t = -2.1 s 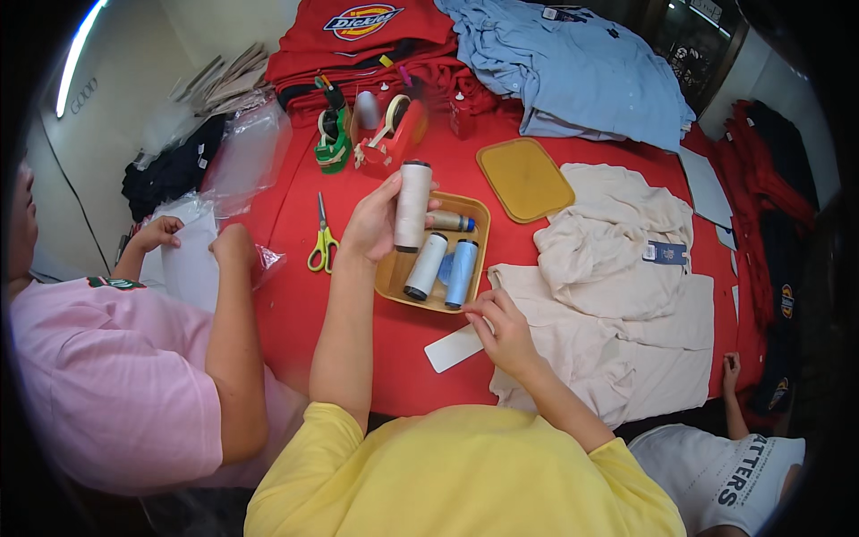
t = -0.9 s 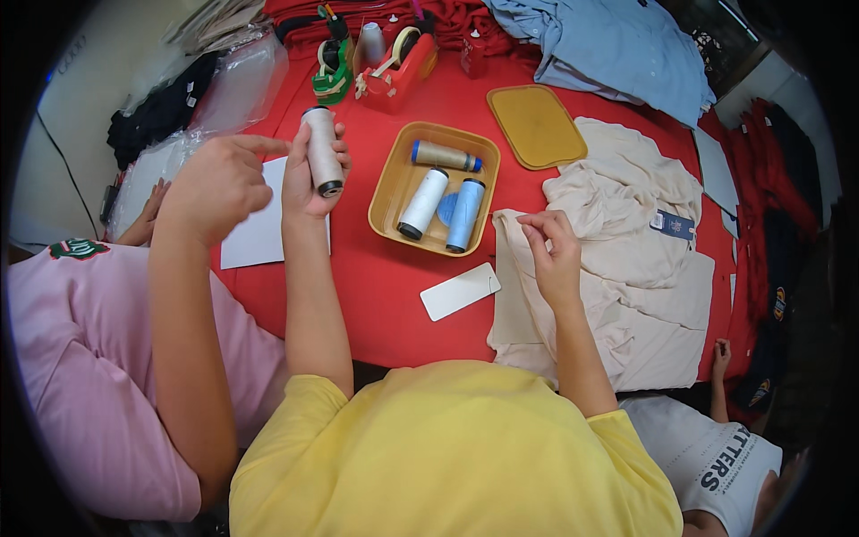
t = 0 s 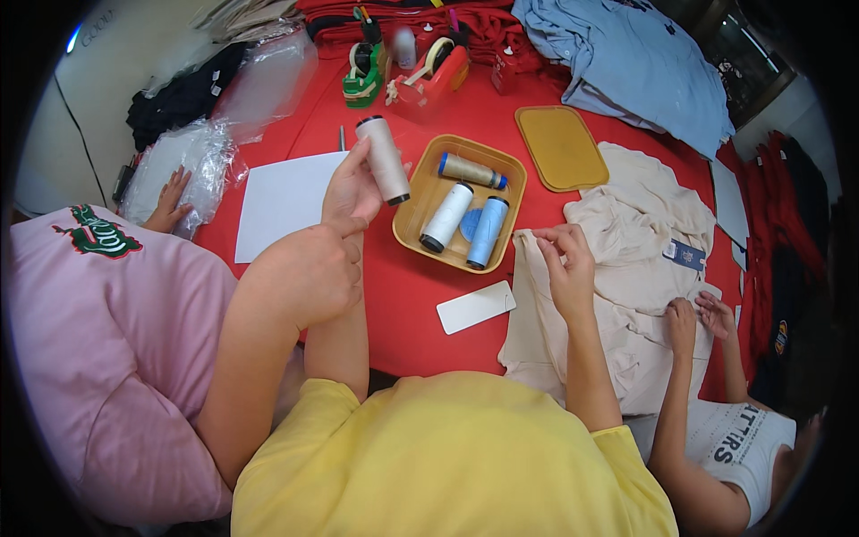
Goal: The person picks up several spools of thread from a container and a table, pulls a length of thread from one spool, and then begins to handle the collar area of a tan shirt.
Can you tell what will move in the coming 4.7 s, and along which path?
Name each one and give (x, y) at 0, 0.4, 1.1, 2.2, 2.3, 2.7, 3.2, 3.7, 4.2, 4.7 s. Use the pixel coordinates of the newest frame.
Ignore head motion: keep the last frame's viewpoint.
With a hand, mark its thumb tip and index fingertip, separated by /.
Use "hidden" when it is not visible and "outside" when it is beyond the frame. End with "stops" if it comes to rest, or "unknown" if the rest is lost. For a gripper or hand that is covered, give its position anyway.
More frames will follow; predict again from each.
beige thread spool: (384, 160) (367, 153) (402, 141) (303, 194) stops
white thread spool: (447, 217) (447, 217) (447, 217) (447, 217) (447, 217) (447, 217) (447, 217) (456, 207) (449, 219) (458, 199)
light blue thread spool: (487, 232) (487, 232) (487, 232) (487, 232) (487, 232) (487, 232) (507, 226) (521, 210) (537, 217) (549, 212)
left hand: (363, 137)/(379, 134) (415, 200)/(408, 173) (356, 162)/(371, 156) (450, 238)/(489, 227) (450, 232)/(495, 229) (460, 234)/(464, 197) (497, 257)/(484, 217) (477, 251)/(466, 214) (433, 211)/(441, 195) (460, 214)/(448, 185)
right hand: (544, 244)/(540, 238) (479, 240)/(470, 231) (529, 236)/(527, 226) (573, 243)/(567, 235) (564, 246)/(558, 238) (546, 246)/(541, 237) (526, 212)/(528, 207) (553, 199)/(544, 204) (561, 204)/(558, 203) (565, 206)/(569, 199)

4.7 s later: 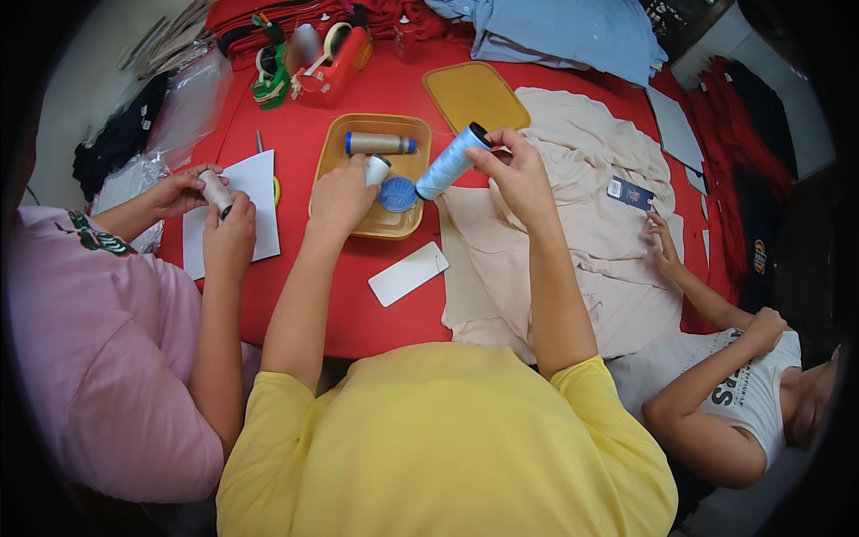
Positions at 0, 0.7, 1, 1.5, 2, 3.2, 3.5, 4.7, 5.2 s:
white thread spool: (373, 173) (319, 148) (320, 158) (270, 143) (298, 145) (300, 135) (203, 135) (436, 139) (605, 182)
light blue thread spool: (452, 161) (457, 146) (447, 151) (447, 130) (371, 175) stops
length of white thread: hidden hidden hidden hidden (323, 195) (321, 221) (306, 155) hidden hidden
left hand: (375, 187)/(359, 161) (312, 146)/(337, 143) (303, 151)/(330, 151) (250, 143)/(274, 128) (284, 132)/(300, 121) (285, 127)/(303, 113) (185, 129)/(204, 105) (422, 150)/(415, 112) (362, 237)/(360, 235)
right hand: (469, 152)/(476, 145) (484, 134)/(489, 132) (474, 139)/(479, 140) (471, 122)/(474, 124) (374, 152)/(385, 137) (385, 250)/(380, 257) (426, 186)/(421, 185) (433, 176)/(436, 139) (610, 203)/(600, 177)

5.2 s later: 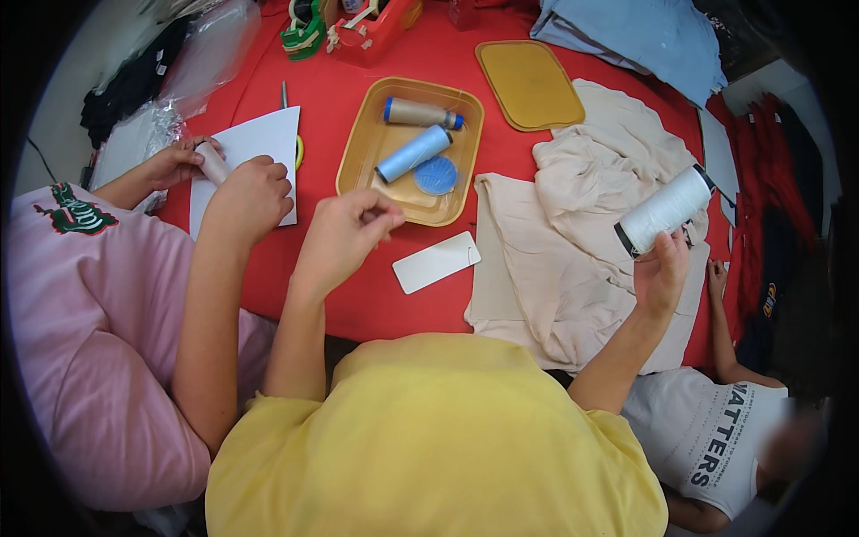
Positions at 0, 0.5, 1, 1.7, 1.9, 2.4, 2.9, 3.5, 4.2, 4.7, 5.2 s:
white thread spool: (664, 211) (648, 179) (648, 204) (596, 188) (574, 171) (565, 165) (570, 161) (560, 155) (575, 171) (555, 187) (540, 171)
light blue thread spool: (413, 154) (413, 154) (413, 154) (432, 145) (428, 142) (423, 147) (436, 151) (365, 200) (486, 231) (499, 252) (438, 129)
left hand: (394, 219)/(392, 217) (417, 308)/(412, 282) (408, 205)/(404, 187) (418, 163)/(413, 149) (426, 164)/(411, 140) (431, 172)/(413, 139) (448, 154)/(434, 126) (369, 195)/(367, 173) (500, 255)/(484, 204) (497, 275)/(495, 247) (481, 223)/(500, 181)
right hand: (666, 234)/(657, 201) (654, 202)/(638, 172) (648, 227)/(639, 195) (596, 210)/(588, 184) (575, 193)/(566, 165) (565, 188)/(556, 156) (572, 182)/(561, 157) (562, 178)/(553, 144) (577, 192)/(562, 171) (553, 198)/(545, 197) (545, 186)/(531, 189)

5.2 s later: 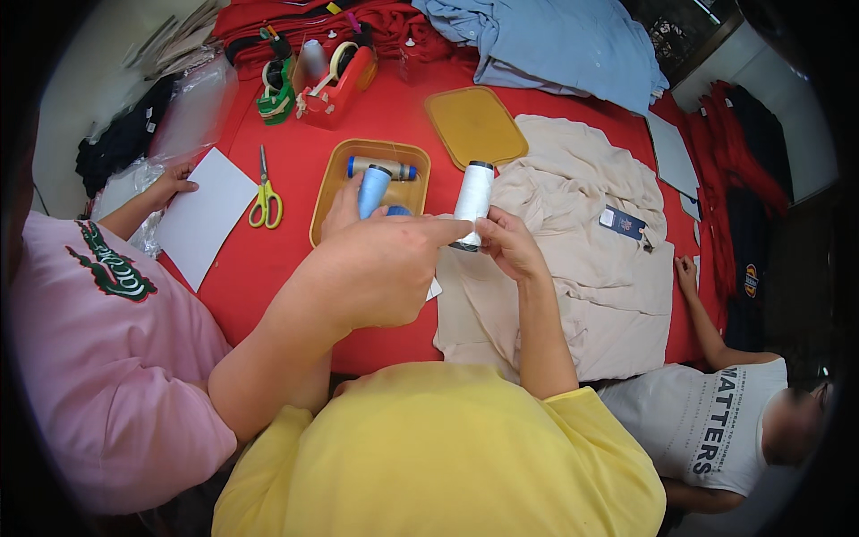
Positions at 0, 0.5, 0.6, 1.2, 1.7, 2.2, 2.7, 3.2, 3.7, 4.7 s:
white thread spool: (472, 205) (398, 160) (373, 143) (472, 101) (482, 100) (476, 96) (479, 107) (474, 114) (475, 127) (448, 132)
light blue thread spool: (372, 193) (387, 204) (390, 206) (408, 219) stops
length of white thread: hidden hidden hidden (479, 155) (487, 161) (480, 167) (473, 173) (466, 138) (470, 145) (478, 192)
left hand: (413, 255)/(425, 222) (402, 276)/(407, 260) (394, 255)/(399, 239) (414, 155)/(427, 141) (397, 163)/(415, 148) (394, 174)/(425, 155) (411, 231)/(426, 211) (430, 165)/(456, 153) (427, 135)/(458, 136) (421, 119)/(442, 114)
right hand: (476, 217)/(468, 221) (466, 174)/(460, 174) (491, 167)/(485, 163) (492, 163)/(491, 155) (513, 161)/(510, 153) (630, 212)/(634, 202) (501, 178)/(498, 170) (481, 168)/(477, 158) (484, 162)/(477, 152) (567, 164)/(563, 164)

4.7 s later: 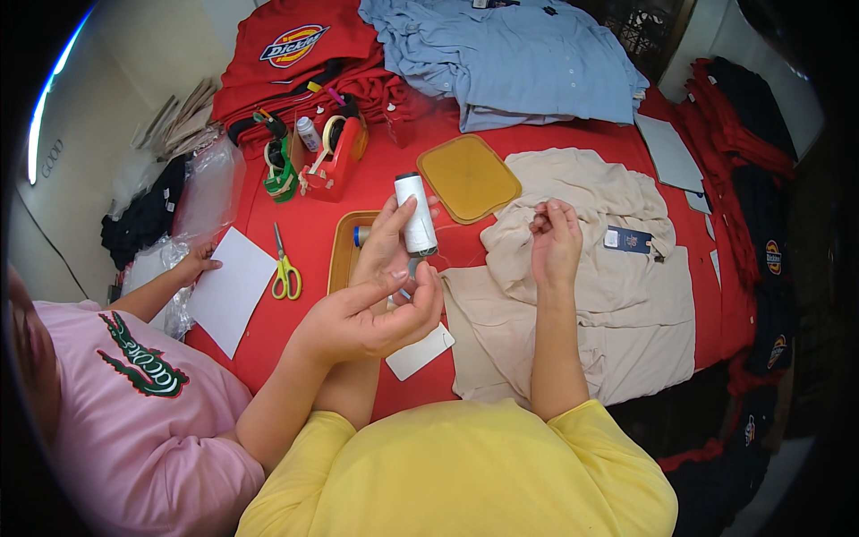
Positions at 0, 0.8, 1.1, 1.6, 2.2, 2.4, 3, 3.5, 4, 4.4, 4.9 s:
white thread spool: (416, 215) (410, 205) (373, 264) (384, 304) (384, 304) (384, 304) (384, 304) (384, 304) (384, 304) hidden hidden
gold plastic container: (374, 264) (374, 264) (374, 264) (374, 264) (374, 264) (374, 264) (374, 264) (374, 264) (395, 239) (443, 191) (454, 188)
gold container lid with printed label: (468, 177) (468, 177) (468, 177) (468, 177) (468, 177) (468, 177) (468, 177) (470, 180) (482, 160) (455, 206) (447, 182)
length of white thread: (470, 248) (445, 233) (461, 238) (537, 257) (501, 250) (474, 247) hidden hidden hidden hidden hidden
left hand: (404, 194)/(425, 182) (405, 207)/(399, 188) (388, 270)/(361, 236) (532, 268)/(533, 268) (439, 275)/(433, 269) (418, 255)/(408, 254) (388, 217)/(374, 204) (383, 251)/(371, 241) (354, 264)/(359, 265) (411, 202)/(394, 208) (424, 204)/(395, 191)
right hand: (553, 203)/(549, 203) (466, 234)/(469, 233) (507, 226)/(509, 226) (569, 229)/(568, 223) (616, 183)/(614, 184) (541, 183)/(541, 182) (450, 221)/(464, 198) (470, 212)/(479, 201) (508, 146)/(505, 153) (513, 197)/(506, 205) (491, 190)/(494, 194)

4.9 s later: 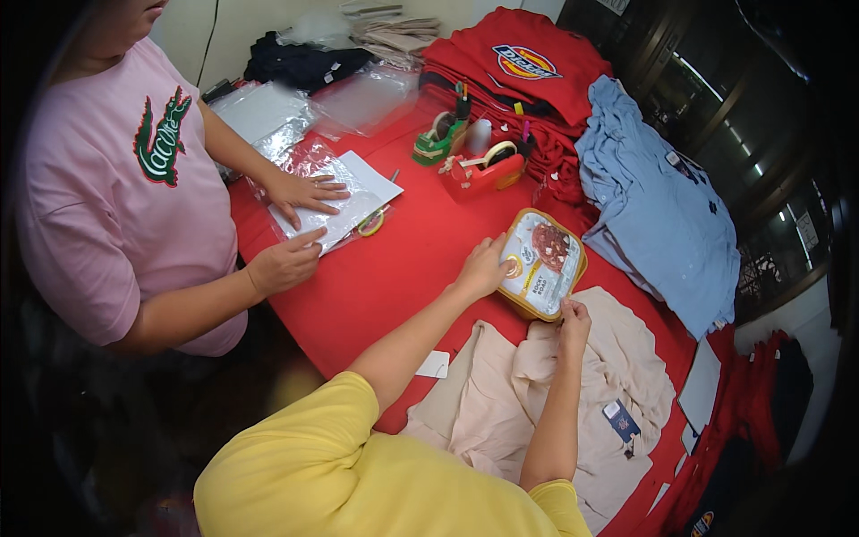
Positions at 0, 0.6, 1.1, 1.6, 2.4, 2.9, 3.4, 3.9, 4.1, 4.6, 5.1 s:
gold plastic container: (541, 273) (534, 255) stops
gold container lid with printed label: (541, 263) (538, 247) (546, 245) stops
length of white thread: hidden hidden (614, 374) (578, 421) (594, 449) (569, 413) (570, 406) (592, 394) (589, 374) (581, 369) (600, 398)
left hand: (513, 263)/(500, 234) (506, 240)/(507, 225) (592, 385)/(598, 378) (526, 401)/(523, 399) (585, 442)/(588, 442) (511, 354)/(515, 339) (504, 349)/(512, 339) (550, 371)/(554, 369) (523, 328)/(528, 319) (492, 307)/(499, 299) (577, 384)/(571, 383)
right hand: (563, 298)/(562, 303) (565, 291)/(570, 293) (617, 385)/(617, 379) (638, 433)/(638, 431) (615, 443)/(615, 443) (619, 445)/(620, 443) (623, 441)/(622, 438) (622, 415)/(621, 410) (643, 400)/(643, 395) (637, 402)/(635, 397) (626, 409)/(625, 405)

